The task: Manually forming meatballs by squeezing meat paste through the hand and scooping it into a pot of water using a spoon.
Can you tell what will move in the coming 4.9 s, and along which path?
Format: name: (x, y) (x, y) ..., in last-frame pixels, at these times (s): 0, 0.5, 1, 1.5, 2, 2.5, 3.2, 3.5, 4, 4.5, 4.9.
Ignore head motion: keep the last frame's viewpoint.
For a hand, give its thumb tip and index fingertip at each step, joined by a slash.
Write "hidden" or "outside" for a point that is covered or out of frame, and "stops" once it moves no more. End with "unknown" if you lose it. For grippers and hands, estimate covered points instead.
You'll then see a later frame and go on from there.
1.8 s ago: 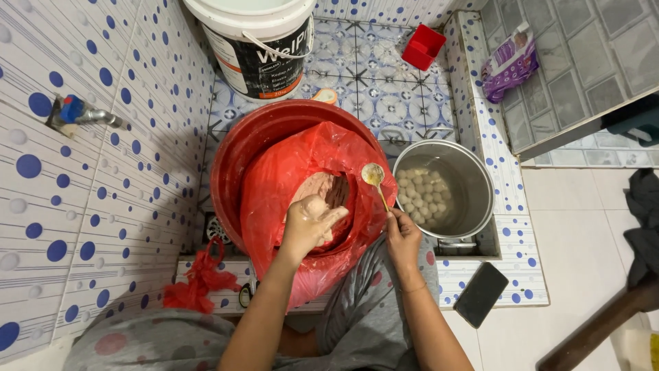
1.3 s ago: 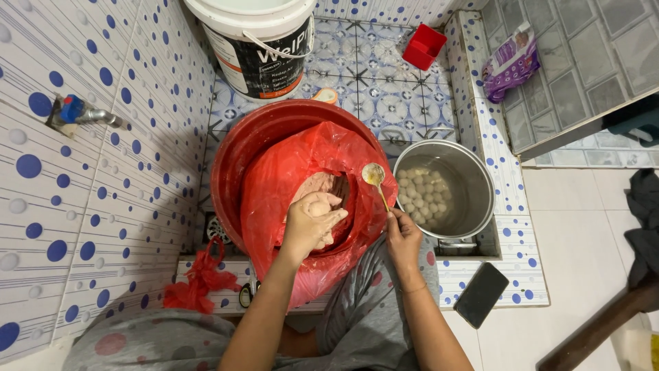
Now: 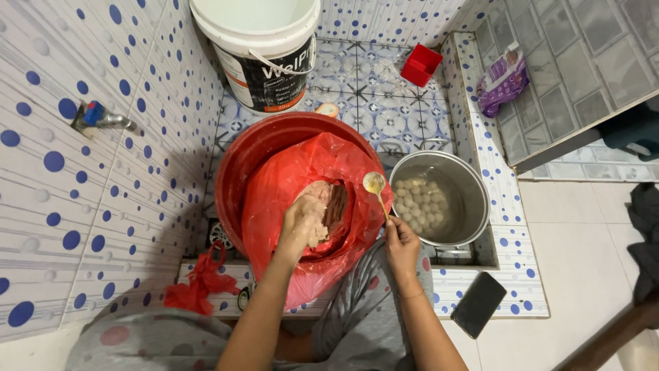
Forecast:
yellow spoon: (380, 197) (379, 196) (371, 195) (338, 200) (334, 211) (415, 204) (430, 182) (352, 224) (345, 230) (362, 200) (367, 190)
pale pink meatball: (306, 206) (315, 208) (316, 208) (317, 208) (318, 207) (402, 189) hidden hidden hidden hidden hidden
handful of pink meat paste: (314, 222) (323, 222) (314, 212) (320, 218) (311, 219) (314, 214) (315, 219) (317, 222) (314, 201) (300, 207) (310, 206)
left hand: (318, 204)/(317, 212) (338, 212)/(330, 209) (332, 198)/(329, 209) (343, 216)/(333, 209) (327, 215)/(327, 213) (324, 214)/(320, 214) (325, 207)/(312, 213) (324, 204)/(305, 207) (344, 213)/(336, 202) (314, 204)/(305, 202) (318, 206)/(310, 208)
right hand: (391, 222)/(387, 217) (391, 221)/(386, 216) (389, 222)/(384, 216) (364, 230)/(360, 217) (351, 234)/(344, 230) (428, 218)/(425, 225) (444, 201)/(438, 201) (371, 238)/(366, 236) (360, 239)/(353, 239) (377, 218)/(372, 216) (377, 212)/(373, 208)

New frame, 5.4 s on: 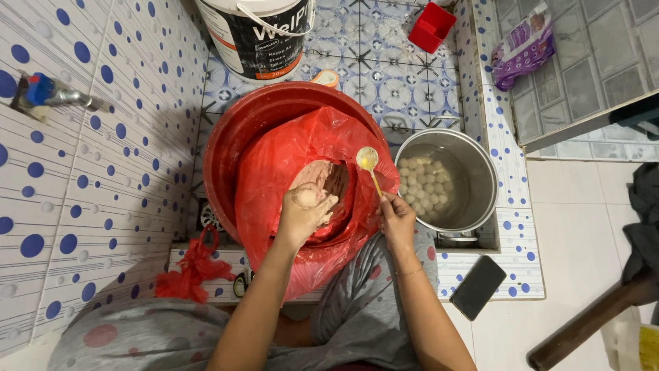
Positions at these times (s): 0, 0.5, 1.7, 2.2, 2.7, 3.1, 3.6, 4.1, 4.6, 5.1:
pale pink meatball: (306, 197) hidden (316, 199) (314, 200) (313, 201) (313, 202) (313, 203) (321, 201) (314, 197) (318, 202)
left hand: (338, 199)/(323, 203) (325, 192)/(324, 200) (348, 204)/(340, 200) (331, 192)/(330, 198) (338, 202)/(332, 204) (340, 198)/(336, 199) (338, 206)/(331, 210) (349, 203)/(342, 190) (344, 202)/(326, 208) (349, 206)/(341, 194)

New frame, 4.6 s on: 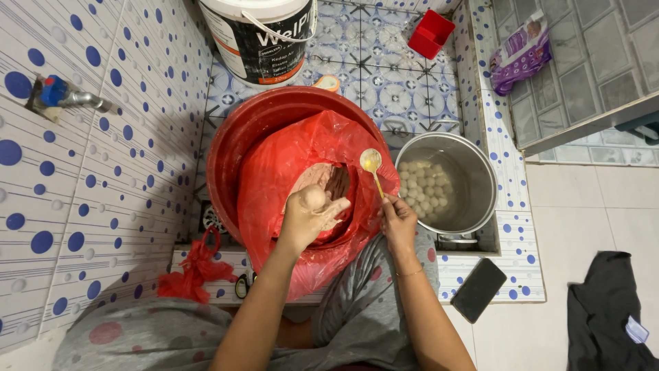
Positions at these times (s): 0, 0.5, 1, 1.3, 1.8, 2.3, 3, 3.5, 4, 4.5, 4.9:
yellow spoon: (376, 176) (376, 178) (380, 182) (364, 193) (343, 199) (342, 216) (440, 189) (396, 193) (330, 237) (346, 288) (335, 311)
pale pink meatball: (314, 198) (318, 202) (319, 201) (319, 201) (317, 203) (323, 208) hidden hidden hidden hidden hidden
handful of pink meat paste: (321, 213) (323, 212) (320, 208) (323, 212) (324, 215) (310, 212) (315, 209) (316, 215) (302, 223) (285, 234) (280, 239)
left hand: (344, 202)/(326, 208) (349, 206)/(340, 195) (337, 195)/(329, 204) (347, 210)/(338, 189) (342, 207)/(340, 202) (324, 207)/(323, 213) (328, 212)/(324, 209) (336, 204)/(310, 209) (304, 192)/(292, 207) (249, 208)/(288, 211) (238, 212)/(272, 215)
right hand: (385, 200)/(380, 195) (386, 201)/(381, 197) (399, 211)/(395, 203) (389, 230)/(385, 213) (378, 234)/(371, 218) (363, 237)/(357, 235) (449, 198)/(447, 197) (413, 216)/(409, 217) (347, 264)/(339, 257) (363, 304)/(348, 294) (373, 335)/(347, 323)

